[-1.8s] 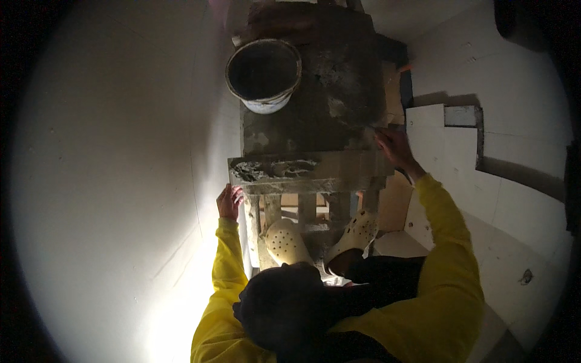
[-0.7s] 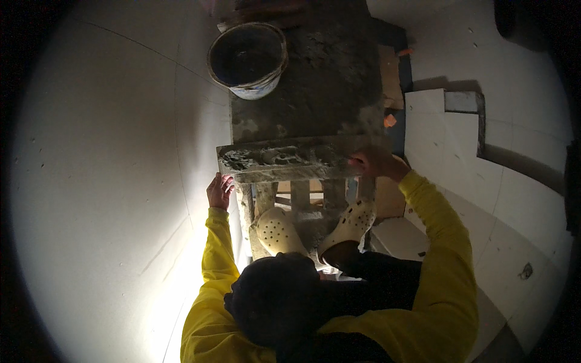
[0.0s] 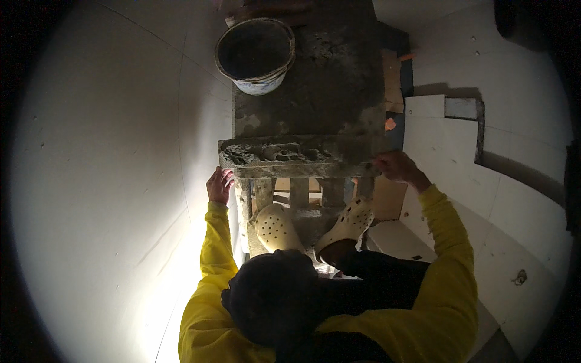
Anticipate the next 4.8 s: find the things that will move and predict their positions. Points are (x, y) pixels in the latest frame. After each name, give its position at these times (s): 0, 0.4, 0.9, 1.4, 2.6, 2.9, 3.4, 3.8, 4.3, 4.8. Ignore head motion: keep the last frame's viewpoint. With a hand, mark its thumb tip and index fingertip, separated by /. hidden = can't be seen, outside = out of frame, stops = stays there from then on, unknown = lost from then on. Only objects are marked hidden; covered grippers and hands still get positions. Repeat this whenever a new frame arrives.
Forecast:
metal masonry trowel: (354, 165) (344, 158) (366, 154) (376, 76) (353, 155) (352, 157) (350, 153) (354, 151) (358, 154) (354, 162)
left hand: (218, 168)/(224, 170) (218, 168)/(223, 170) (217, 169)/(223, 169) (220, 167)/(225, 169) (213, 168)/(218, 169) (216, 168)/(222, 169) (217, 184)/(212, 180) (226, 207)/(220, 201) (239, 203)/(233, 198) (247, 203)/(243, 198)
right hand: (375, 162)/(378, 162) (361, 160)/(369, 160) (384, 159)/(389, 161) (394, 91)/(392, 82) (374, 177)/(373, 168) (377, 176)/(380, 172) (373, 169)/(371, 160) (375, 168)/(372, 159) (377, 176)/(375, 166) (368, 171)/(373, 178)

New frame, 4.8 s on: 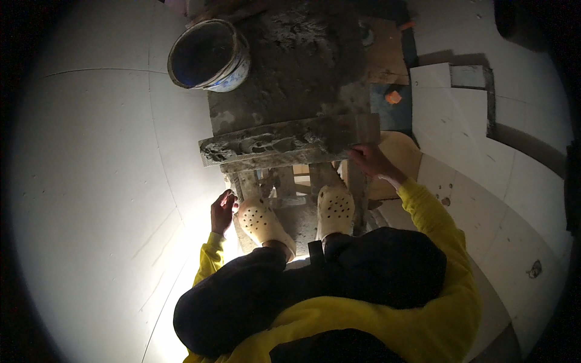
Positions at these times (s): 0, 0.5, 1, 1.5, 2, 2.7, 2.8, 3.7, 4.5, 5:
metal masonry trowel: (334, 145) (347, 152) (348, 142) (348, 136) (339, 55) (328, 91) (341, 99) (360, 140) (359, 147) (381, 147)
left hand: (233, 196)/(231, 191) (233, 193)/(231, 187) (232, 189)/(231, 184) (230, 190)/(228, 184) (217, 208)/(217, 201) (222, 197)/(222, 188) (225, 197)/(225, 188) (229, 191)/(230, 182) (232, 193)/(232, 186) (228, 191)/(228, 183)
right hand: (351, 154)/(358, 160) (373, 155)/(377, 157) (366, 151)/(375, 154) (375, 142)/(379, 148) (352, 72)/(351, 66) (350, 95)/(345, 105) (366, 117)/(366, 118) (376, 156)/(378, 152) (373, 162)/(377, 165) (389, 162)/(395, 166)

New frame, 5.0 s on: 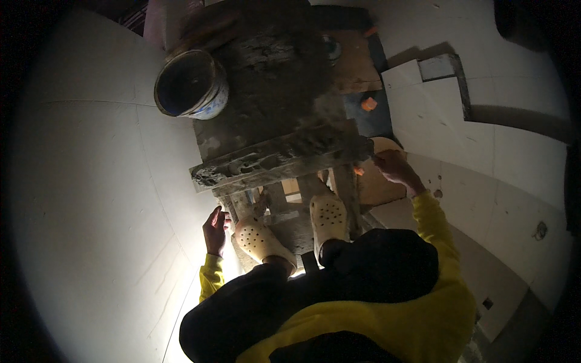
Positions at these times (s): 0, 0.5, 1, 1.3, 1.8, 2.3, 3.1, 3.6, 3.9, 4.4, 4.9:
metal masonry trowel: (363, 151) (355, 120) (297, 63) (291, 110) (358, 142) (365, 139) (361, 149) (373, 142) (367, 113) (357, 134) (360, 148)
left hand: (223, 213)/(222, 206) (215, 223)/(213, 216) (218, 232)/(217, 226) (215, 225)/(214, 218) (223, 212)/(223, 206) (222, 213)/(221, 207) (217, 207)/(213, 199) (221, 209)/(219, 202) (226, 208)/(224, 201) (227, 215)/(227, 208) (221, 208)/(219, 200)
right hand: (372, 163)/(380, 166) (363, 117)/(367, 115) (311, 79)/(310, 74) (311, 108)/(313, 115) (371, 163)/(372, 151) (374, 167)/(378, 149) (372, 163)/(373, 157) (377, 161)/(379, 160) (381, 118)/(385, 117) (372, 150)/(371, 141) (372, 169)/(372, 160)

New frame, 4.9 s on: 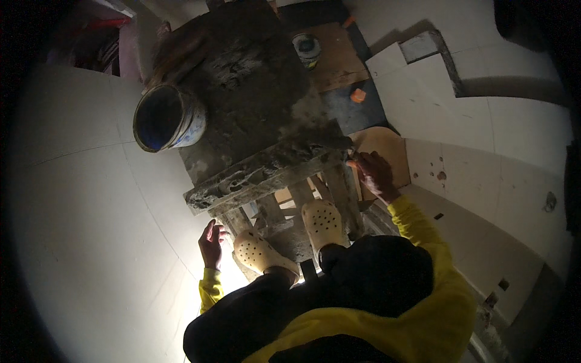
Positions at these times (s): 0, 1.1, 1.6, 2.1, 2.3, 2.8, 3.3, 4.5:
metal masonry trowel: (342, 147) (346, 159) (347, 165) (335, 160) (338, 156) (351, 156) (353, 161) (310, 136)
right hand: (358, 167)/(356, 157) (359, 166)/(365, 176) (356, 177)/(361, 190) (342, 172)/(345, 179) (343, 169)/(347, 169) (359, 173)/(364, 175) (365, 180)/(369, 183) (333, 148)/(330, 140)

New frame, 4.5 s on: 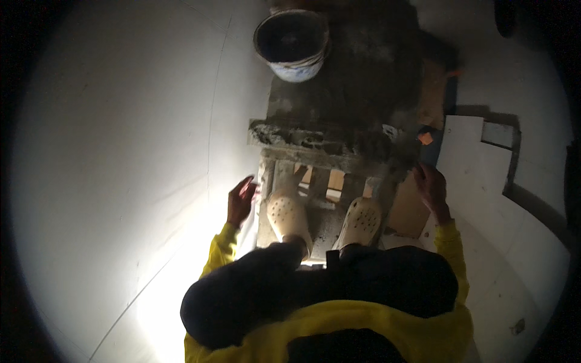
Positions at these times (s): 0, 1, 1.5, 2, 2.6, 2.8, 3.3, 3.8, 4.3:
metal masonry trowel: (402, 145) (381, 88) (306, 136) (276, 144) (280, 149) (279, 145) (283, 152) (279, 152) (287, 152)
left hand: (253, 185)/(253, 177) (245, 193)/(245, 185) (250, 150)/(254, 147) (251, 139)/(262, 137) stops
right hand: (415, 170)/(417, 161) (392, 101)/(395, 111) (346, 158)/(350, 145) (295, 158)/(296, 151) (300, 161)/(302, 153) (298, 160)/(301, 151) (293, 167)/(299, 169) (288, 167)/(296, 167) (298, 165)/(305, 163)

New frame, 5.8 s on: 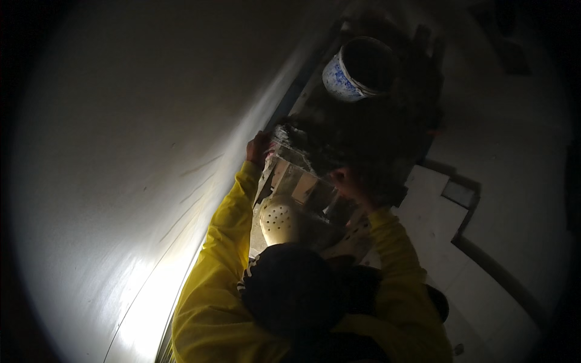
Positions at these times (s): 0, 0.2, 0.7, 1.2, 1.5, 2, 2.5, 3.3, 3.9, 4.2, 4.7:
metal masonry trowel: (314, 163) (326, 162) (309, 158) (328, 154) (345, 167) (358, 169) (406, 131) (377, 130) (350, 172) (354, 177) (349, 174)
left hand: (263, 136)/(269, 133) (265, 137)/(269, 134) (259, 133)/(270, 134) (261, 133)/(271, 134) (261, 135)/(270, 134) (258, 132)/(269, 133) (251, 136)/(262, 137) stops
right hand: (333, 172)/(336, 179) (342, 173)/(348, 175) (328, 178)/(330, 176) (339, 167)/(346, 168) (359, 179)/(364, 180) (368, 178)/(372, 186) (409, 152)/(411, 151) (393, 143)/(386, 146) (357, 192)/(360, 187) (361, 194)/(365, 192) (356, 188)/(359, 196)

